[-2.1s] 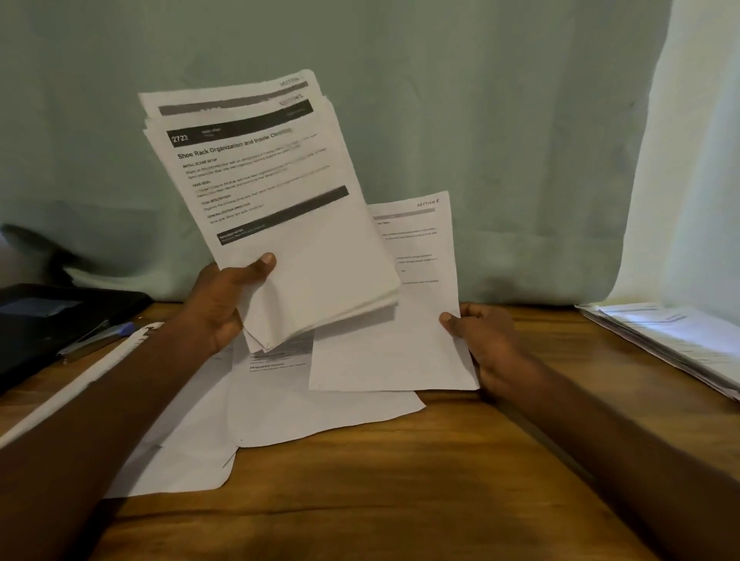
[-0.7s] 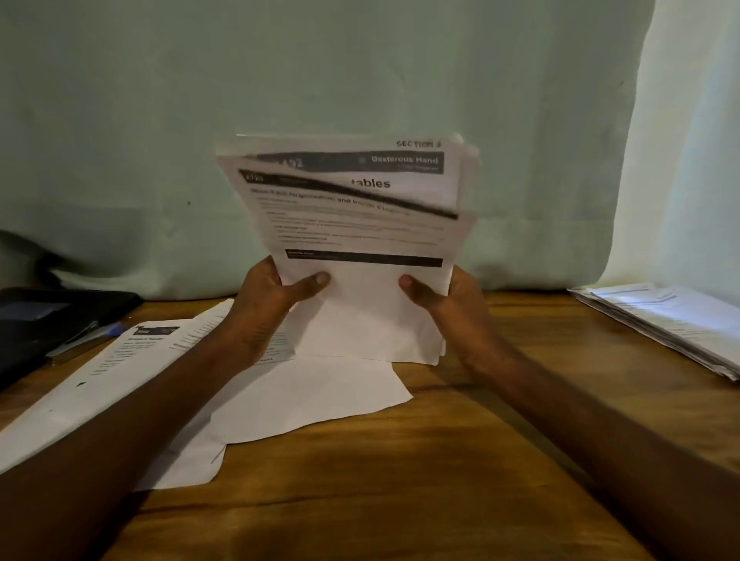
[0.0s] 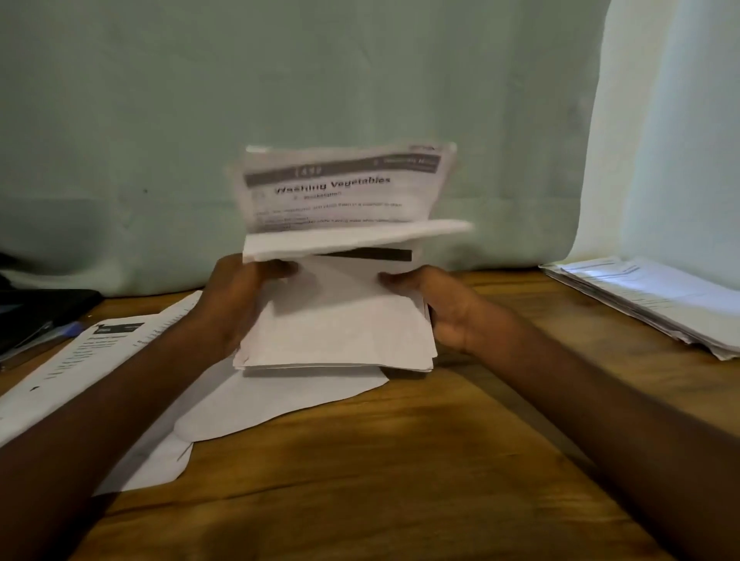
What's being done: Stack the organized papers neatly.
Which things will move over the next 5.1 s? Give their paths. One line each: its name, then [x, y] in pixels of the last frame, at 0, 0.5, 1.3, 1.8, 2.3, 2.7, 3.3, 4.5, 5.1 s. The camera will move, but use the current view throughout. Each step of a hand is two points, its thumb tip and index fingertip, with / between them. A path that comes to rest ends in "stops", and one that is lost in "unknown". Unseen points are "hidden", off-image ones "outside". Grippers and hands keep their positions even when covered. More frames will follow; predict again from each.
stack of printed papers: [341, 266] [321, 223] [299, 202] [191, 201] [148, 225] [167, 234] [203, 239] [192, 235] [188, 243]
left hand: [290, 273]/[289, 245] [302, 257]/[297, 230] [290, 254]/[273, 238] [194, 256]/[176, 239] [155, 279]/[146, 265] [161, 287]/[151, 263] [168, 284]/[163, 253] [149, 280]/[138, 259] [149, 283]/[138, 261]
right hand: [375, 286]/[371, 284] [387, 253]/[381, 233] [382, 249]/[380, 239] [368, 282]/[388, 246] [305, 275]/[291, 273] [312, 236]/[295, 248] [284, 266]/[299, 271] [298, 242]/[321, 230] [292, 245]/[313, 224]

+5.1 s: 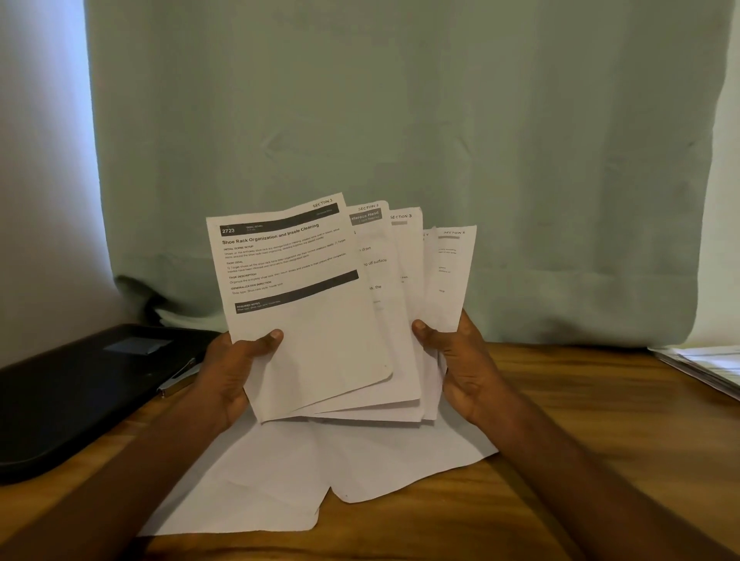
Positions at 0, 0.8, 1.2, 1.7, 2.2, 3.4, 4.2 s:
stack of printed papers: [318, 307] [340, 325] [258, 308] [255, 347] [180, 302] [232, 316] [223, 281]
white sheet with light text: [277, 457] [277, 457] [277, 457] [277, 457] [277, 457] [263, 439] [364, 384]
printed sheet with gray header: [399, 445] [399, 445] [399, 445] [393, 424] [414, 408] [552, 416] [552, 416]
left hand: [282, 337]/[274, 317] [305, 342]/[304, 318] [241, 337]/[232, 326] [232, 356]/[216, 350] [169, 337]/[149, 341] [226, 356]/[223, 345] [225, 325]/[232, 321]
right hand: [412, 318]/[421, 295] [412, 313]/[409, 301] [438, 347]/[433, 327] [406, 394]/[426, 379] [347, 390]/[346, 371] [351, 385]/[369, 391] [430, 373]/[430, 362]

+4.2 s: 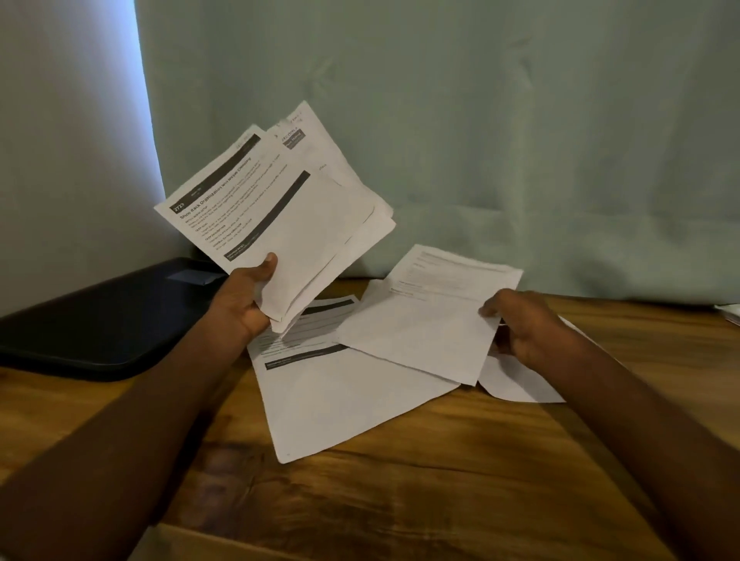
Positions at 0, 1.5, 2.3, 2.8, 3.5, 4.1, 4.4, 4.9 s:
stack of printed papers: [277, 214] [401, 270] [580, 313] outside [668, 302] [700, 297] outside outside
white sheet with light text: [428, 315] [507, 225] hidden hidden hidden hidden hidden hidden
left hand: [280, 258]/[286, 254] [359, 273]/[343, 247] [456, 235]/[435, 193] [545, 173]/[516, 133] [516, 336]/[481, 305] [568, 371]/[518, 333] outside/[701, 355] outside
right hand: [480, 315]/[481, 305] [464, 256]/[448, 251] [612, 247]/[602, 217] [729, 188]/[739, 164] [635, 336]/[653, 318] [668, 396]/[687, 370] outside outside

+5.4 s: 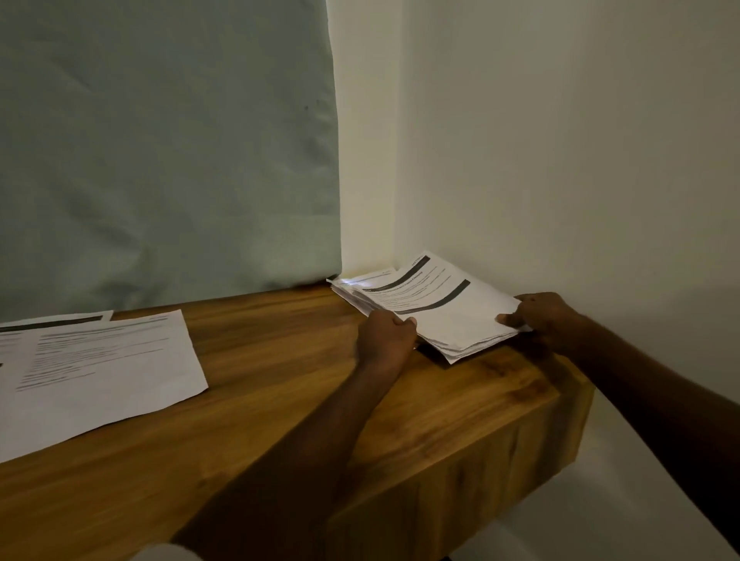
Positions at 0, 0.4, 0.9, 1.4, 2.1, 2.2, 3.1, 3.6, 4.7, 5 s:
stack of printed papers: [445, 307] [437, 317] [437, 319] [425, 320] outside stops
printed sheet with gray header: [98, 372] [98, 372] [98, 372] [98, 372] [71, 384] [81, 380] outside stops
printed sheet with black bands: [29, 329] [29, 329] [29, 329] [29, 329] [29, 329] [29, 329] [18, 378] [47, 353] outside outside
left hand: [410, 318]/[409, 337] [407, 324]/[398, 327] [409, 332]/[395, 329] [383, 316]/[387, 304] outside outside outside outside outside outside
right hand: [502, 319]/[509, 312] [497, 311]/[508, 295] [506, 310]/[492, 295] [443, 309]/[437, 305] outside outside outside [6, 330]/[23, 328] [4, 341]/[34, 326] outside

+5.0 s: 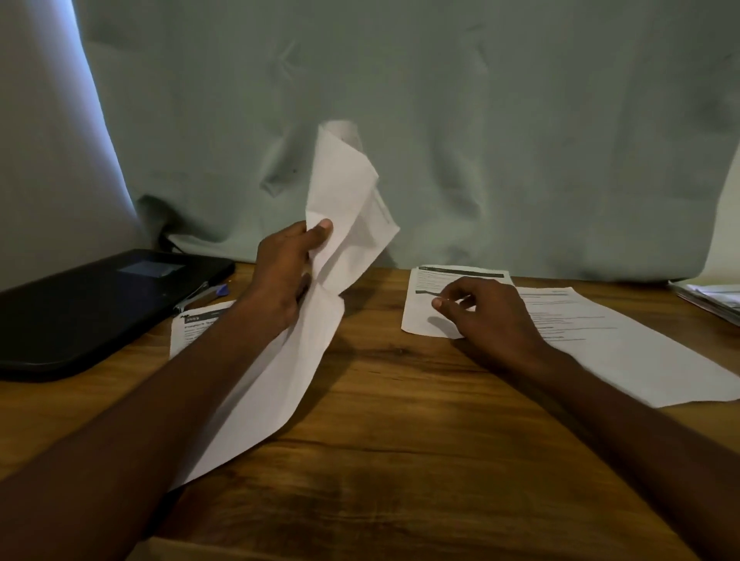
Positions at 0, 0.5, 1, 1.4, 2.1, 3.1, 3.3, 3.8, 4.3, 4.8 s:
printed sheet with black bands: [260, 382] [260, 382] [260, 382] [260, 382] [265, 359] [318, 359] [318, 359] [318, 359] [309, 346] [349, 286]
stapled sheet with gray header: [347, 214] [437, 213] [426, 243] [417, 269] [447, 322] [443, 245] [417, 256] [248, 211] [250, 225] [257, 208]
left hand: [327, 221]/[333, 228] [390, 282]/[399, 269] [352, 260]/[371, 265] [363, 259]/[366, 265] [334, 318]/[327, 289] [333, 212]/[370, 255] [353, 227]/[369, 243] [232, 236]/[222, 227] [237, 243]/[225, 232] [248, 236]/[240, 217]
right hand: [435, 296]/[441, 293] [488, 233]/[450, 234] [476, 271]/[469, 257] [470, 272]/[468, 259] [499, 304]/[502, 268] [502, 250]/[517, 227] [487, 253]/[499, 232] [408, 288]/[414, 294] [347, 335]/[382, 313] [417, 280]/[416, 280]

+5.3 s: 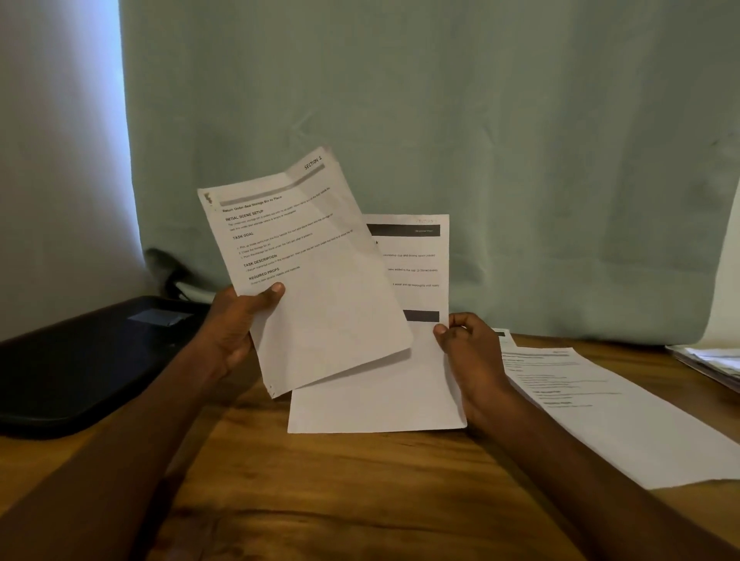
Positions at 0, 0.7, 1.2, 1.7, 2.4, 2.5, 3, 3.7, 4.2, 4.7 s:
printed sheet with gray header: [613, 411] [613, 411] [620, 414] [554, 325] [516, 328] [511, 337] [344, 305] [296, 315] [343, 325] [354, 329]
printed sheet with black bands: [387, 347] [351, 429] [351, 429] [351, 429] [351, 429] [351, 429] [351, 429] [351, 426] [364, 442] [403, 439]
printed sheet with black bands: [504, 339] [504, 339] [504, 339] [504, 339] [504, 339] [504, 339] [504, 339] [504, 339] [504, 339] [489, 381]
stapled sheet with gray header: [306, 272] [366, 304] [425, 327] [397, 289] [418, 299] [423, 305] [346, 287] [302, 297] [327, 312] [332, 315]
left hand: [285, 290]/[279, 270] [347, 315]/[340, 302] [395, 336]/[395, 315] [376, 300]/[373, 279] [387, 300]/[383, 286] [392, 305]/[388, 291] [314, 297]/[313, 280] [274, 317]/[270, 295] [299, 327]/[304, 302] [306, 325]/[307, 303]
right hand: [441, 325]/[441, 324] [549, 348]/[557, 342] [575, 386]/[620, 375] [598, 299]/[603, 295] [511, 290]/[514, 288] [498, 292]/[498, 290] [455, 313]/[440, 321] [376, 401]/[411, 387] [389, 394]/[420, 395] [461, 359]/[503, 362]

